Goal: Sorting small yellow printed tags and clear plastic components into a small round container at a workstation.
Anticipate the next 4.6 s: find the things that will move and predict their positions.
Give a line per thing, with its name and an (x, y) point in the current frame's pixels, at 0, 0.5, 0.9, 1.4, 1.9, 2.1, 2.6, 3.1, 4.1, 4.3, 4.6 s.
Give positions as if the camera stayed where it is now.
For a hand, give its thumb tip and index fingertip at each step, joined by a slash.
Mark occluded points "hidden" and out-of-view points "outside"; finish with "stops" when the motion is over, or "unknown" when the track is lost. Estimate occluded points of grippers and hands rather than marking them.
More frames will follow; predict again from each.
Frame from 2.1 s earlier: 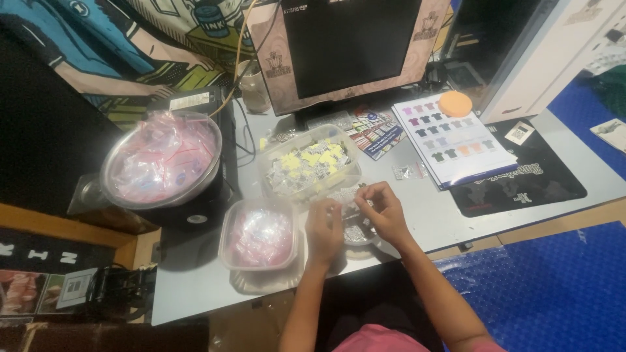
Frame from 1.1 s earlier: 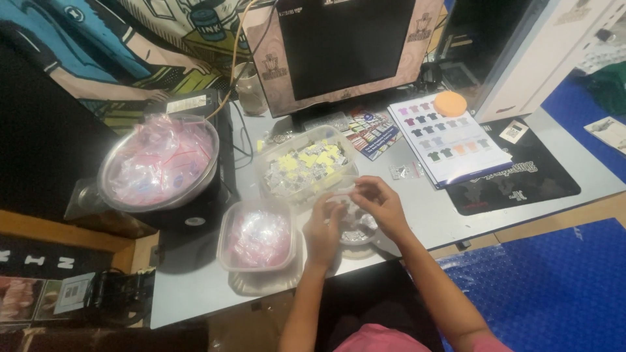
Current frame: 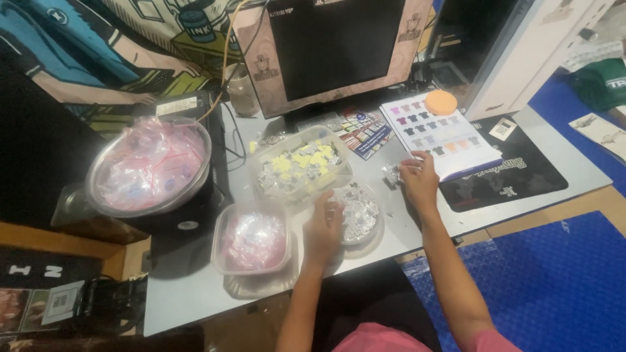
small clear zip bag: hidden hidden hidden hidden (307, 220) (331, 209) (341, 201) (338, 197) (347, 197) stops
left hand: (342, 208)/(333, 193) (342, 209)/(334, 195) (340, 217)/(336, 210) (267, 247)/(265, 246) (307, 223)/(302, 217) (335, 207)/(333, 189) (339, 201)/(334, 185) (336, 202)/(324, 185) (355, 214)/(348, 190) (356, 216)/(345, 190) (353, 212)/(340, 189)
right hand: (403, 170)/(414, 153) (403, 170)/(415, 152) (361, 217)/(355, 207) (366, 218)/(356, 209) (365, 214)/(359, 206) (359, 210)/(357, 206) (347, 203)/(348, 200) (347, 191)/(348, 190) (348, 201)/(351, 199) (348, 202)/(349, 199) (355, 197)/(349, 191)

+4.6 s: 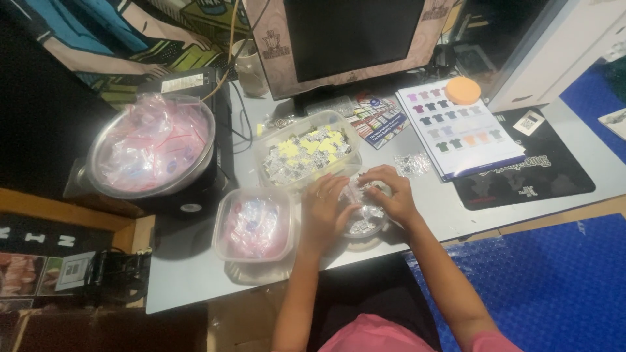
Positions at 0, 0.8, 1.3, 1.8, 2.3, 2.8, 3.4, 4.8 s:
small clear zip bag: (352, 191) (349, 191) (350, 191) (347, 189) (338, 187) (342, 190) stops
left hand: (361, 205)/(348, 180) (358, 202)/(345, 181) (359, 204)/(350, 182) (352, 201)/(342, 181) (345, 192)/(330, 176) (350, 197)/(332, 178) (353, 200)/(335, 178) (352, 203)/(338, 181)
right hand: (364, 190)/(358, 182) (353, 205)/(358, 199) (352, 204)/(352, 199) (363, 195)/(354, 181) (346, 197)/(347, 193) (367, 175)/(375, 172) (361, 190)/(356, 183) (357, 196)/(353, 174)

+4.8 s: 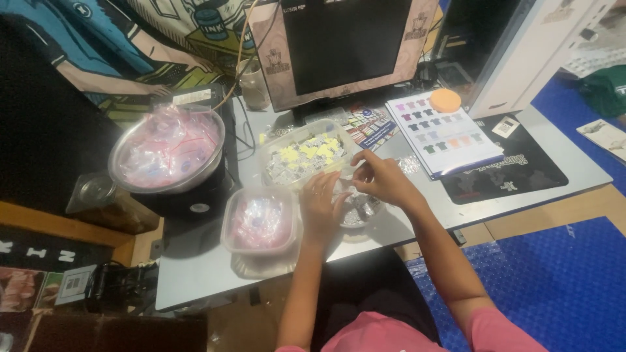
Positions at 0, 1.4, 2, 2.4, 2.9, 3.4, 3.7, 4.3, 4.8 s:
left hand: (352, 193)/(338, 173) (351, 196)/(343, 177) (350, 196)/(338, 176) (352, 196)/(340, 178) (386, 342)/(409, 341) (384, 329)/(393, 341) (390, 322)/(389, 344) outside (361, 202)/(344, 170)
right hand: (355, 188)/(351, 168) (338, 191)/(337, 176) (340, 187)/(339, 179) (341, 185)/(338, 180) (347, 177)/(344, 176) (346, 177)/(343, 176) (347, 178)/(344, 178) (346, 181)/(345, 180) (344, 180)/(343, 174)

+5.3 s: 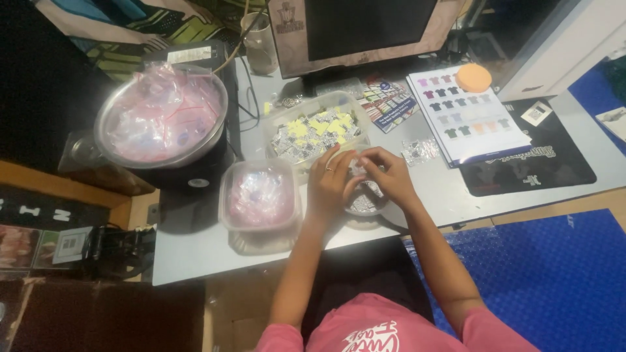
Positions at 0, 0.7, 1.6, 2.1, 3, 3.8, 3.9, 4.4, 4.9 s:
left hand: (366, 179)/(355, 154) (362, 176)/(346, 152) (366, 177)/(351, 154) (364, 178)/(354, 155) (370, 182)/(365, 162) (352, 178)/(338, 147) (342, 168)/(329, 144) (351, 171)/(338, 148) (357, 178)/(347, 150)
right hand: (358, 161)/(356, 157) (367, 167)/(370, 153) (366, 159)/(372, 157) (358, 167)/(361, 162) (357, 173)/(360, 168) (364, 169)/(375, 153) (363, 171)/(373, 153) (361, 171)/(370, 158) (359, 173)/(367, 160)

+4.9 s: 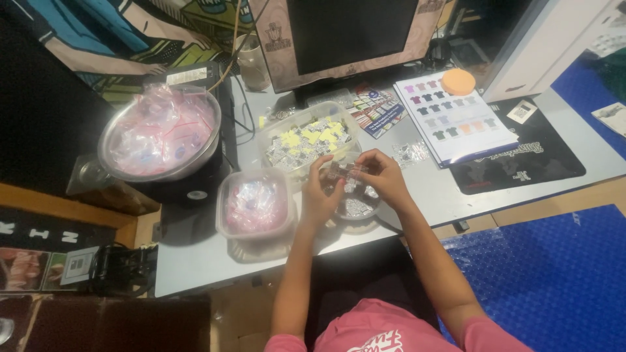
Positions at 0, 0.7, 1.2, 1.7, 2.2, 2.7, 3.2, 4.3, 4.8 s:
left hand: (344, 180)/(333, 154) (330, 167)/(328, 162) (339, 169)/(335, 167) (336, 168)/(334, 166) (337, 171)/(323, 155) (360, 191)/(351, 167) (341, 175)/(320, 157) (352, 180)/(336, 163) (353, 185)/(339, 163)
right hand: (347, 176)/(354, 163) (346, 173)/(351, 166) (347, 176)/(349, 170) (346, 176)/(348, 170) (345, 174)/(346, 168) (346, 179)/(344, 170) (339, 180)/(340, 168) (356, 160)/(361, 156) (350, 173)/(349, 166)

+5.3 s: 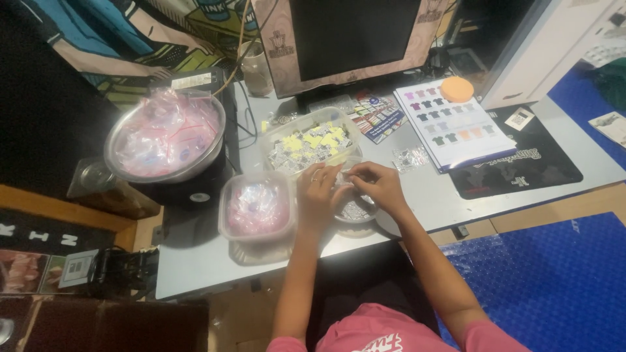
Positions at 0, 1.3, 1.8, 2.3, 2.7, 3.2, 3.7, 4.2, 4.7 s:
left hand: (351, 187)/(340, 167) (364, 193)/(358, 173) (369, 195)/(361, 171) (333, 174)/(320, 155) (333, 174)/(325, 160) (343, 179)/(320, 156) (338, 174)/(319, 154) (336, 171)/(330, 159) (331, 170)/(329, 165)

